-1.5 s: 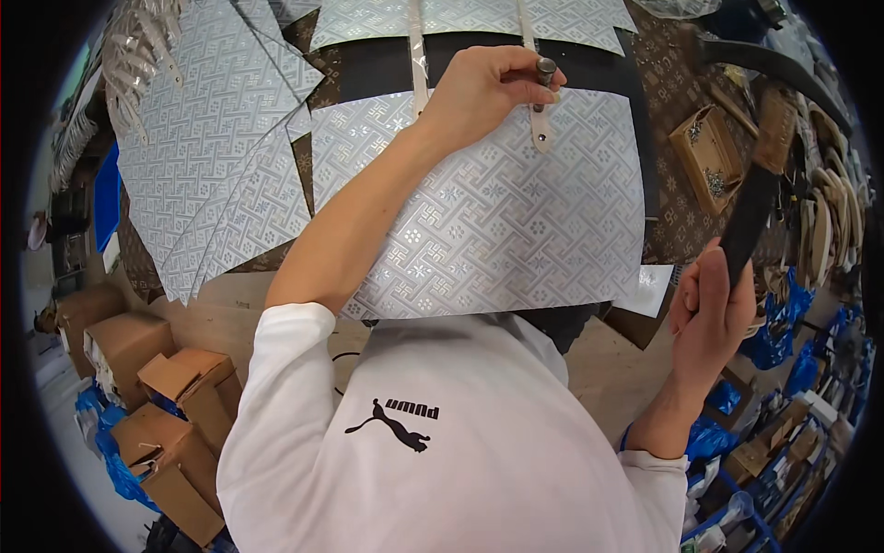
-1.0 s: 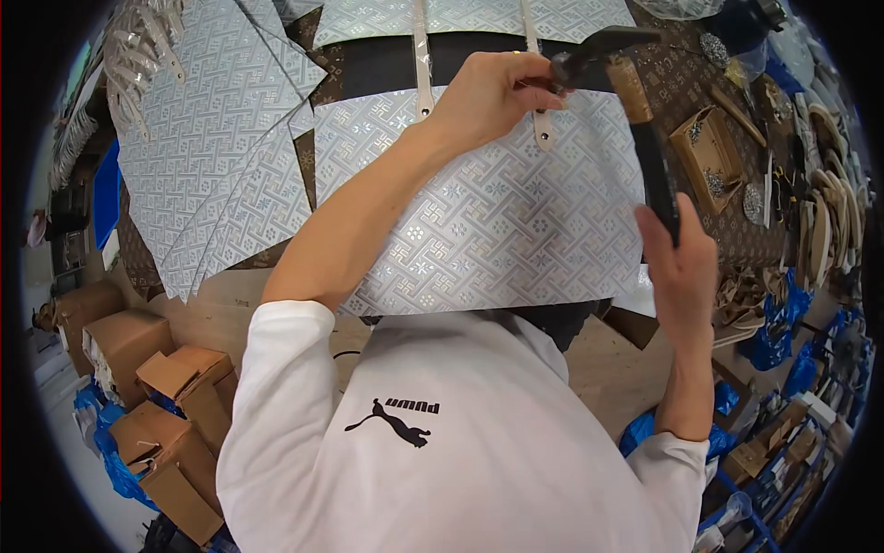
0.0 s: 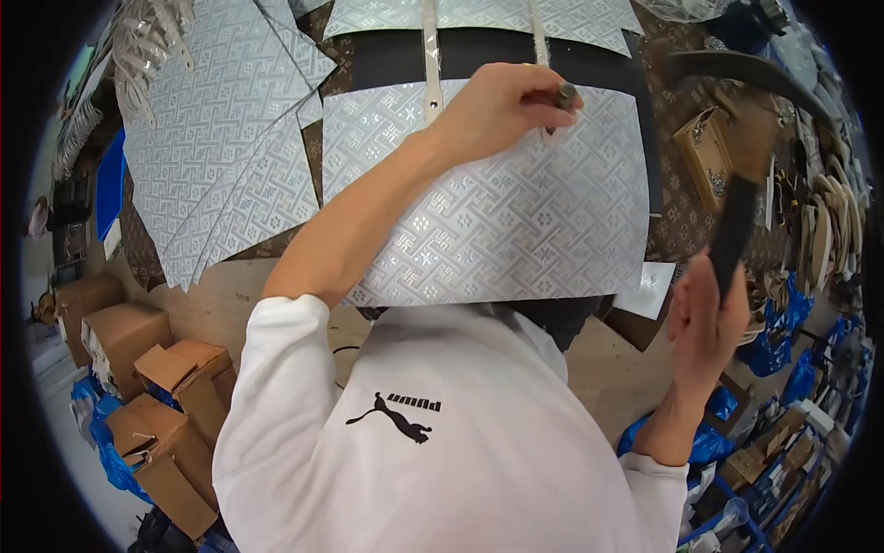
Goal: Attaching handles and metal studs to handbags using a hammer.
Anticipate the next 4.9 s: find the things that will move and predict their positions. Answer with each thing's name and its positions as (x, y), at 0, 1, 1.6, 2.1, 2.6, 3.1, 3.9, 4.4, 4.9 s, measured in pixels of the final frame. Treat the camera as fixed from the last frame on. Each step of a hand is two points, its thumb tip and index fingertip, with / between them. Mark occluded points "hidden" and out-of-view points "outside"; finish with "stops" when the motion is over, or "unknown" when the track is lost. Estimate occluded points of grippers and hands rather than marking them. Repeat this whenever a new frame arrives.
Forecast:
claw hammer with black grip: (745, 177) (758, 185) (730, 142) (773, 227) (736, 192) (625, 101) (645, 110) (635, 102) (778, 166)
small metal rivet punch: (562, 104) outside (144, 84) (465, 24) (407, 63) (435, 59) (439, 86) (447, 88) (562, 69)
silver patterned bag panel with handle: (204, 122) (204, 122) (211, 120) (489, 157) (486, 190) stops
left hand: (560, 119)/(566, 103) outside (159, 88)/(143, 86) (470, 56)/(452, 34) (421, 80)/(424, 59) (447, 80)/(449, 62) (449, 105)/(453, 86) (457, 112)/(459, 95) (568, 88)/(571, 78)
right hand: (685, 261)/(684, 260) (727, 226)/(715, 241) (700, 190)/(677, 210) (745, 258)/(731, 268) (700, 252)/(684, 263) (614, 196)/(609, 207) (626, 211)/(614, 214) (611, 210)/(611, 218) (730, 243)/(713, 242)

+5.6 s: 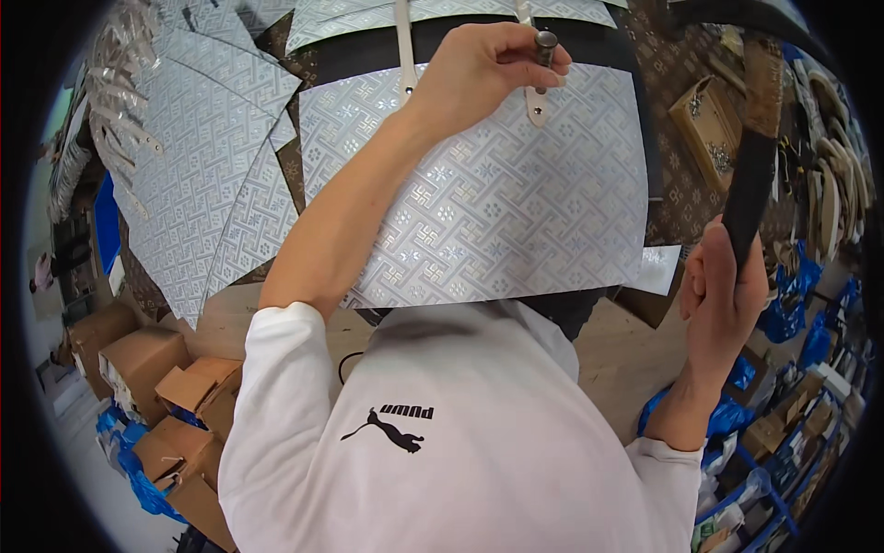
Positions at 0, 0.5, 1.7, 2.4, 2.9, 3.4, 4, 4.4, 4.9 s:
claw hammer with black grip: (758, 135) (825, 363) (784, 182) (754, 136) (802, 189) (686, 130) (500, 60) (657, 88) (530, 87)
small metal rivet punch: (544, 55) (556, 87) hidden hidden (460, 52) (389, 54) (411, 56) (409, 78) (414, 91)
silver patterned bag panel with handle: (479, 187) (479, 187) outside outside stops
silver patterned bag panel with handle: (191, 166) (191, 166) (191, 166) (194, 179) (477, 175) stops
left hand: (555, 78)/(559, 63) (551, 106)/(563, 91) outside (112, 175)/(105, 176) (472, 65)/(446, 49) (396, 63)/(401, 44) (423, 74)/(422, 54) (416, 90)/(419, 71) (414, 97)/(419, 79)
right hand: (719, 228)/(702, 225) (846, 370)/(822, 345) (748, 233)/(731, 258) (716, 203)/(696, 213) (759, 242)/(740, 249) (659, 209)/(647, 219) (561, 141)/(572, 149) (636, 196)/(625, 203) (580, 189)/(590, 202)

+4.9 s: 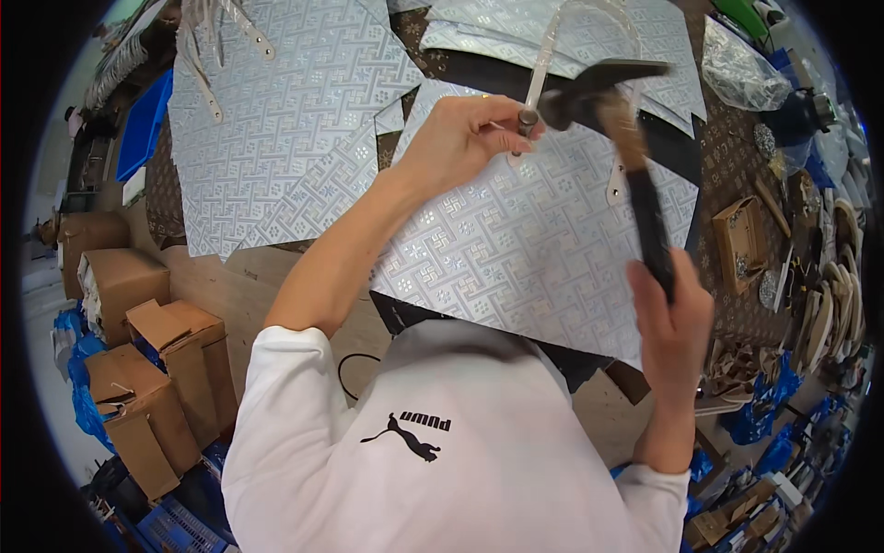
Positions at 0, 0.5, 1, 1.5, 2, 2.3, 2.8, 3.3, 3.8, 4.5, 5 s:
claw hammer with black grip: (637, 171) (778, 267) (702, 206) (778, 273) (774, 277) (763, 252) (744, 257) (738, 256) (754, 247) (749, 200) (753, 199)
small metal rivet punch: (525, 130) (633, 133) (632, 140) (630, 166) (619, 144) hidden hidden hidden (362, 121) (379, 155) (379, 152)
silver patterned bag panel with handle: (536, 225) (536, 225) (536, 225) (536, 225) (536, 225) (529, 222) (594, 32) outside outside stops
left hand: (524, 136)/(533, 121) (635, 150)/(643, 139) (632, 155)/(639, 144) (628, 181)/(635, 167) (621, 169)/(629, 149) (500, 135)/(500, 92) outside (569, 42)/(573, 8) (369, 125)/(362, 95) (376, 163)/(369, 143) (378, 162)/(373, 142)
right hand: (652, 266)/(652, 277) (731, 323)/(713, 326) (708, 299)/(707, 300) (730, 336)/(717, 337) (719, 319)/(706, 333) (729, 289)/(712, 309) (712, 280)/(699, 288) (706, 280)/(696, 279) (726, 267)/(710, 269) (712, 220)/(704, 211) (713, 220)/(707, 209)

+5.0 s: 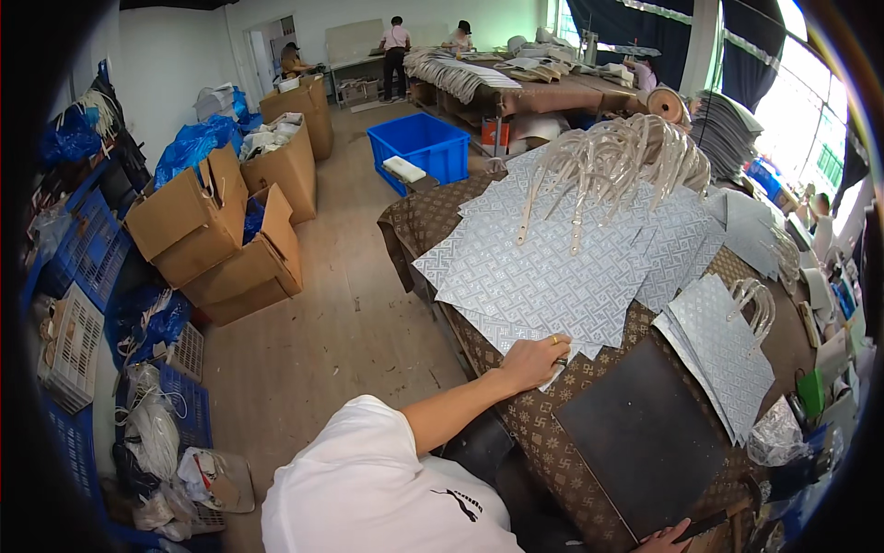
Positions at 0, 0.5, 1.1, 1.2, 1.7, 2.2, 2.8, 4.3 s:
claw hammer with black grip: (722, 516) (721, 516) (721, 518) (721, 522) (723, 512) (720, 521) (717, 523) (713, 543)
small metal rivet punch: (561, 361) (558, 362) (500, 317) (490, 310) (442, 273) (519, 231) (497, 213) (648, 287)
silver patterned bag panel with handle: (541, 283) (541, 283) (541, 283) (541, 283) (541, 283) (544, 286) (540, 282) (650, 399)
left hand: (555, 364)/(563, 353) (554, 366)/(562, 352) (571, 267)/(586, 237) (489, 159)/(485, 166) (448, 281)/(441, 283) (522, 251)/(517, 218) (506, 240)/(501, 220) (652, 315)/(642, 314)
right hand: (688, 520)/(687, 518) (687, 521)/(686, 518) (689, 520)/(689, 518) (688, 518)/(688, 517) (689, 518)/(691, 519) (689, 522)/(688, 522) (686, 526)/(686, 527) (672, 548)/(664, 552)

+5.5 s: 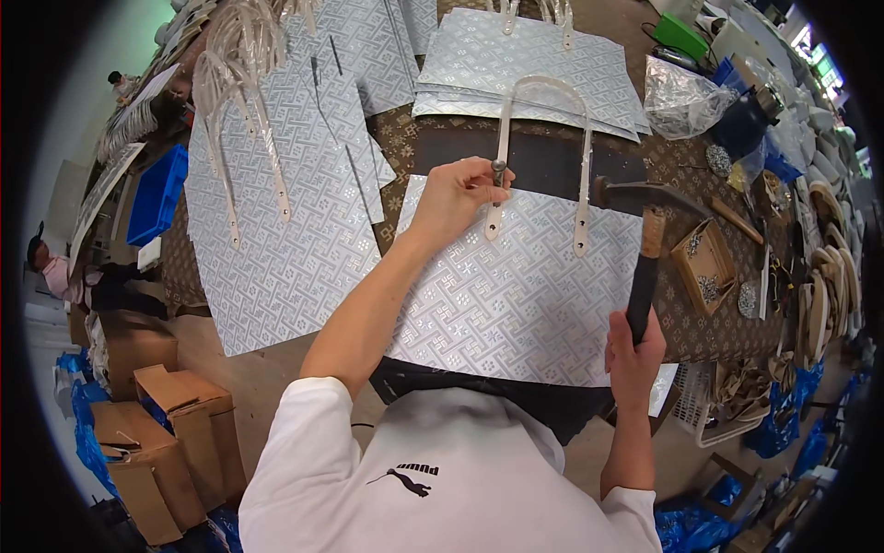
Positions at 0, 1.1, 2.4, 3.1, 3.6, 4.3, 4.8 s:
claw hammer with black grip: (648, 257) (636, 243) (805, 347) (734, 294) (734, 292) (719, 277) (721, 279)
small metal rivet punch: (499, 180) (500, 200) (596, 204) (590, 221) (567, 193) (490, 18) (260, 196)
silver patterned bag panel with handle: (522, 283) (522, 283) (522, 283) (522, 283) (522, 283) (549, 102) (530, 74)
silver patterned bag panel with handle: (274, 246) (274, 246) (274, 246) (274, 246) (274, 246) (274, 246) (295, 267)
left hand: (503, 195)/(507, 177) (500, 218)/(507, 205) (593, 219)/(597, 207) (588, 235)/(596, 228) (577, 226)/(575, 195) (486, 31)/(469, 14) (274, 210)/(264, 191)
right hand: (617, 311)/(616, 320) (624, 311)/(617, 327) (765, 355)/(741, 353) (710, 362)/(695, 372) (696, 339)/(682, 360) (691, 303)/(677, 317) (691, 301)/(677, 320)

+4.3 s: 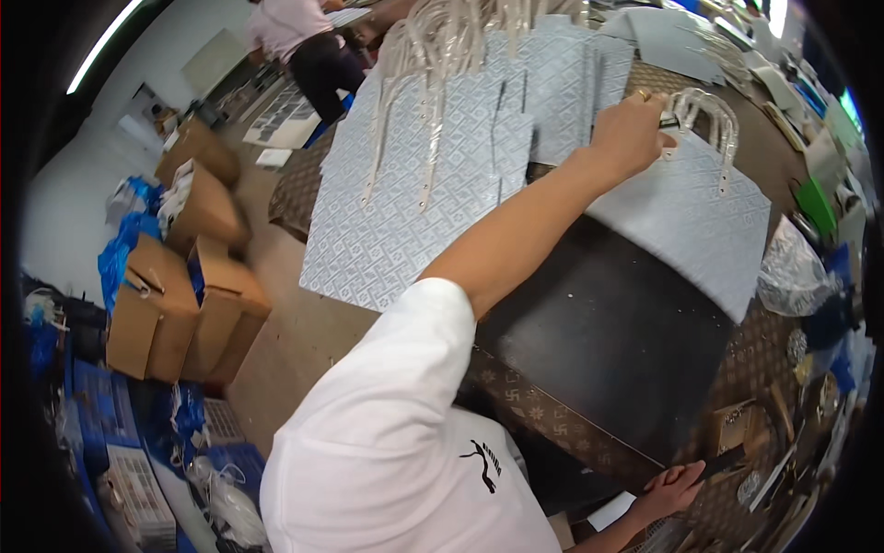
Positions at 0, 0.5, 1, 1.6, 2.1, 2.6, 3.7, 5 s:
claw hammer with black grip: (740, 452) (741, 454) (748, 492) (740, 479) (697, 363) (713, 345) (722, 351) (769, 424)
small metal rivet punch: (667, 123) (402, 174) (655, 116) (599, 232) (635, 260) (634, 259) (621, 276) (685, 320)
silver patterned bag panel with handle: (684, 224) (679, 188) (679, 188) (679, 188) (679, 188) (679, 188) hidden hidden
silver patterned bag panel with handle: (394, 235) (411, 253) (597, 290) (592, 356) stops
left hand: (659, 134)/(650, 110) (409, 193)/(408, 172) (651, 145)/(632, 127) (604, 248)/(613, 239) (631, 274)/(638, 262) (629, 277)/(634, 264) (614, 287)/(624, 280) (677, 334)/(686, 327)
right hand: (705, 463)/(686, 469) (706, 462)/(685, 472) (708, 501)/(688, 507) (692, 500)/(670, 507) (652, 413)/(648, 421) (670, 359)/(662, 374) (665, 414)/(660, 419) (718, 471)/(698, 475)

